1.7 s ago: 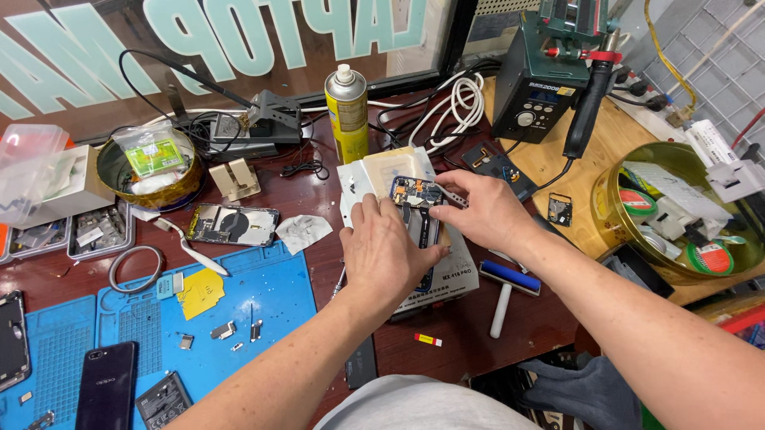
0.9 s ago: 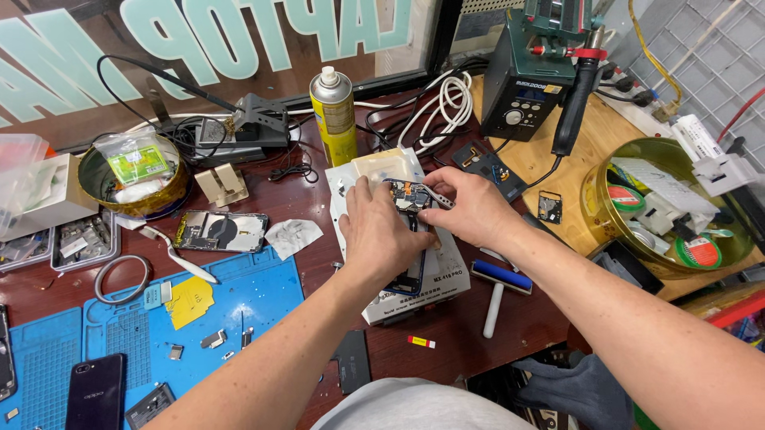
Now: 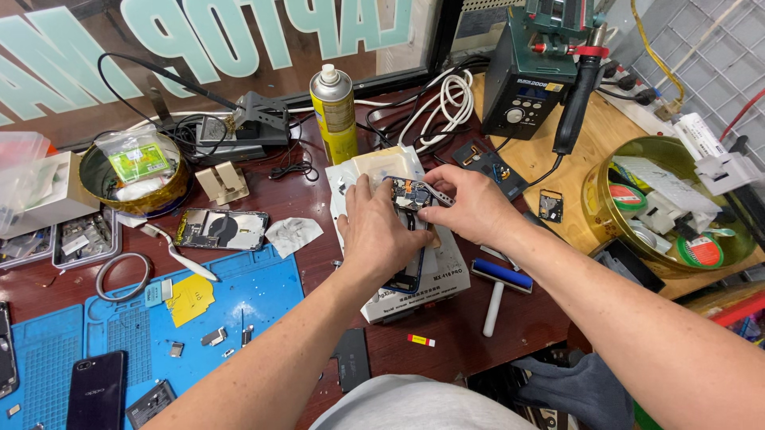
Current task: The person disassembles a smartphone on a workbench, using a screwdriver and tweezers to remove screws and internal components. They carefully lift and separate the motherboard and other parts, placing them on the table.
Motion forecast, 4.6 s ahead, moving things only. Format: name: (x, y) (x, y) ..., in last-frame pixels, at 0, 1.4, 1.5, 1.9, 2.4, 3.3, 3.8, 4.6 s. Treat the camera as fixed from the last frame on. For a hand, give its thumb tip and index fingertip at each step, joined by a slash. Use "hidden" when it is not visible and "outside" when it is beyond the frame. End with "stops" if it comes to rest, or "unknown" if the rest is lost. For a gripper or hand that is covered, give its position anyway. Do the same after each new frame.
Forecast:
curved metal tweezers: (436, 193) (411, 173) (411, 173) (416, 169) (415, 170) (412, 172) (409, 177) (500, 262)
left hand: (433, 247)/(388, 185) (431, 257)/(381, 213) (431, 255)/(383, 211) (432, 255)/(383, 212) (434, 244)/(376, 207) (431, 252)/(380, 207) (432, 255)/(382, 206) (343, 228)/(343, 230)
right hand: (424, 216)/(426, 181) (413, 180)/(408, 173) (415, 179)/(410, 173) (421, 175)/(410, 169) (425, 180)/(421, 167) (412, 182)/(409, 174) (408, 184)/(405, 174) (483, 237)/(488, 237)

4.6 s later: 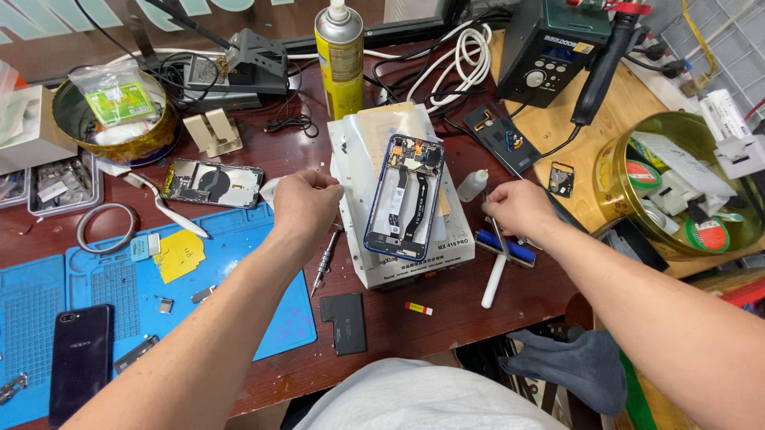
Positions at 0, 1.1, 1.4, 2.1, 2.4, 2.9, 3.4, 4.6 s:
curved metal tweezers: (498, 234) (464, 211) stops
small translucent squeeze bottle: (472, 185) (437, 118) (424, 111) (411, 106) (445, 83) (471, 158) stops
left hand: (340, 189)/(339, 191) (431, 223)/(379, 173) (429, 223)/(380, 170) (431, 222)/(382, 169) (431, 224)/(380, 172) (437, 223)/(382, 172) stops
right hand: (484, 208)/(488, 208) (436, 140)/(431, 106) (440, 131)/(419, 102) (438, 126)/(416, 102) (462, 99)/(463, 73) (477, 169)/(487, 143) (497, 220)/(498, 220) (499, 219)/(490, 212)

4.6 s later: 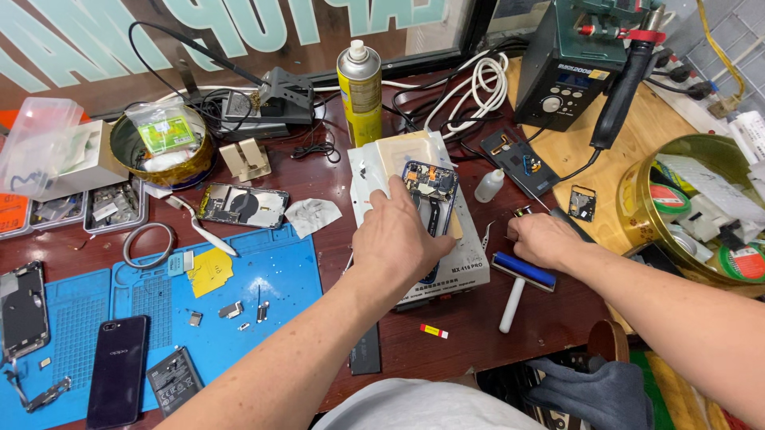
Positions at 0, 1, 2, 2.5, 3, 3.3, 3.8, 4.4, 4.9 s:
opened blue smartphone frame: (427, 220) (346, 161) (351, 190) (411, 211) (418, 211) (411, 218) (411, 218) (414, 210) (413, 208)
smartphone motherboard: (429, 182) (363, 127) (372, 164) (449, 203) stops
flat metal pry blade: hidden hidden hidden (507, 217) (520, 154) (501, 138) (470, 147) (488, 145) (487, 145)
left hand: (453, 245)/(399, 194) (361, 191)/(313, 125) (361, 228)/(326, 157) (405, 243)/(408, 190) (420, 233)/(413, 173) (460, 165)/(461, 183) (465, 134)/(451, 131) (434, 236)/(414, 201) (433, 238)/(416, 203)
right hand: (520, 243)/(512, 236) (451, 230)/(473, 237) (449, 206)/(457, 210) (488, 174)/(489, 184) (532, 137)/(524, 138) (514, 124)/(507, 128) (481, 167)/(481, 163) (480, 150)/(475, 152) (477, 154)/(470, 155)

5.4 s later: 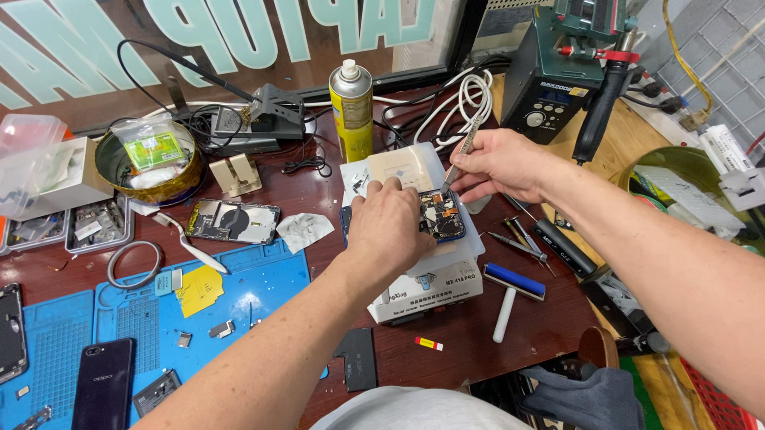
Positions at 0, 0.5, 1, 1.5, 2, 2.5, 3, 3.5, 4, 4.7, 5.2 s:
flat metal pry blade: (461, 153) (460, 152) (466, 149) (464, 149) (461, 150) (458, 152) (459, 154) (462, 152) (463, 156) (576, 234) hidden
right hand: (455, 155)/(452, 162) (454, 155)/(449, 160) (457, 155)/(450, 159) (459, 154)/(453, 160) (455, 156)/(450, 162) (448, 155)/(447, 164) (451, 156)/(449, 164) (457, 158)/(450, 162) (454, 158)/(455, 165) (566, 233)/(565, 239) (511, 259)/(517, 251)

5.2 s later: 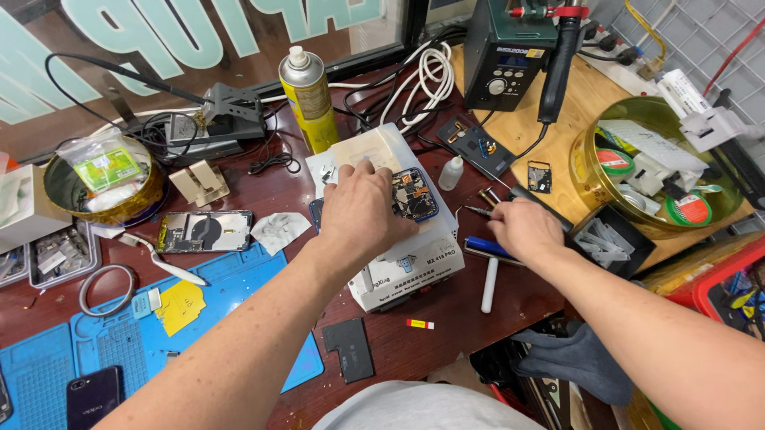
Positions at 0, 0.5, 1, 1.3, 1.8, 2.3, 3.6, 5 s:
smartphone motherboard: (414, 196) (415, 195) (416, 196) (413, 193) (413, 193) (410, 192) (424, 129) (346, 174)
curved metal tweezers: (457, 223) (468, 215) (481, 204) (446, 219) (436, 225) (432, 222) (478, 123) (471, 158)
left hand: (413, 232)/(384, 190) (413, 233)/(385, 189) (414, 232)/(386, 187) (412, 231)/(384, 188) (412, 231)/(384, 189) (414, 226)/(382, 186) (417, 182)/(370, 95) (310, 164)/(352, 177)
right hand: (489, 227)/(494, 219) (447, 223)/(459, 219) (478, 197)/(472, 188) (445, 224)/(438, 219) (434, 230)/(431, 223) (432, 228)/(433, 217) (451, 139)/(453, 141) (460, 163)/(451, 177)

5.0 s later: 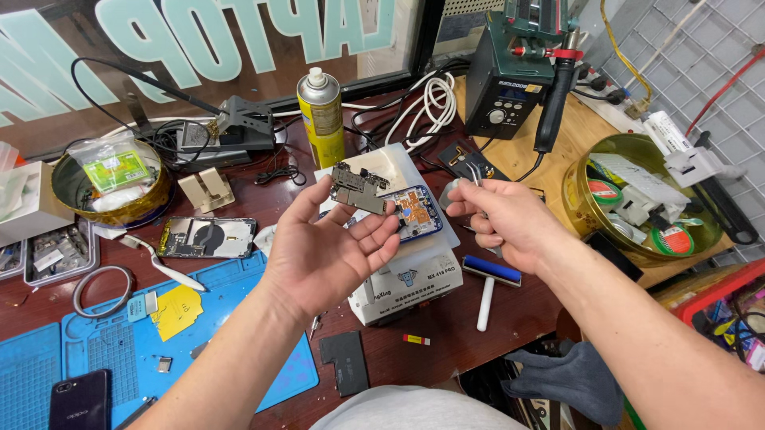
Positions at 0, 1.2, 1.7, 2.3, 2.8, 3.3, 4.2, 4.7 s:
smartphone motherboard: (360, 189) (361, 184) (370, 191) (380, 188) (376, 164) (392, 155) (399, 153) (403, 166)
curved metal tweezers: (477, 180) (451, 180) (441, 157) (450, 155) (445, 168) (448, 159) (438, 185) (438, 217)
left hand: (327, 177)/(365, 192) (317, 174)/(379, 182) (328, 179)/(389, 187) (379, 195)/(381, 191) (367, 172)/(366, 154) (349, 191)/(333, 124) (364, 153)/(386, 152) (374, 165)/(378, 164)
right hand: (465, 184)/(456, 198) (436, 178)/(425, 192) (417, 173)/(415, 178) (425, 171)/(423, 175) (423, 177)/(421, 189) (413, 182)/(416, 183) (427, 178)/(434, 176) (420, 208)/(431, 169)

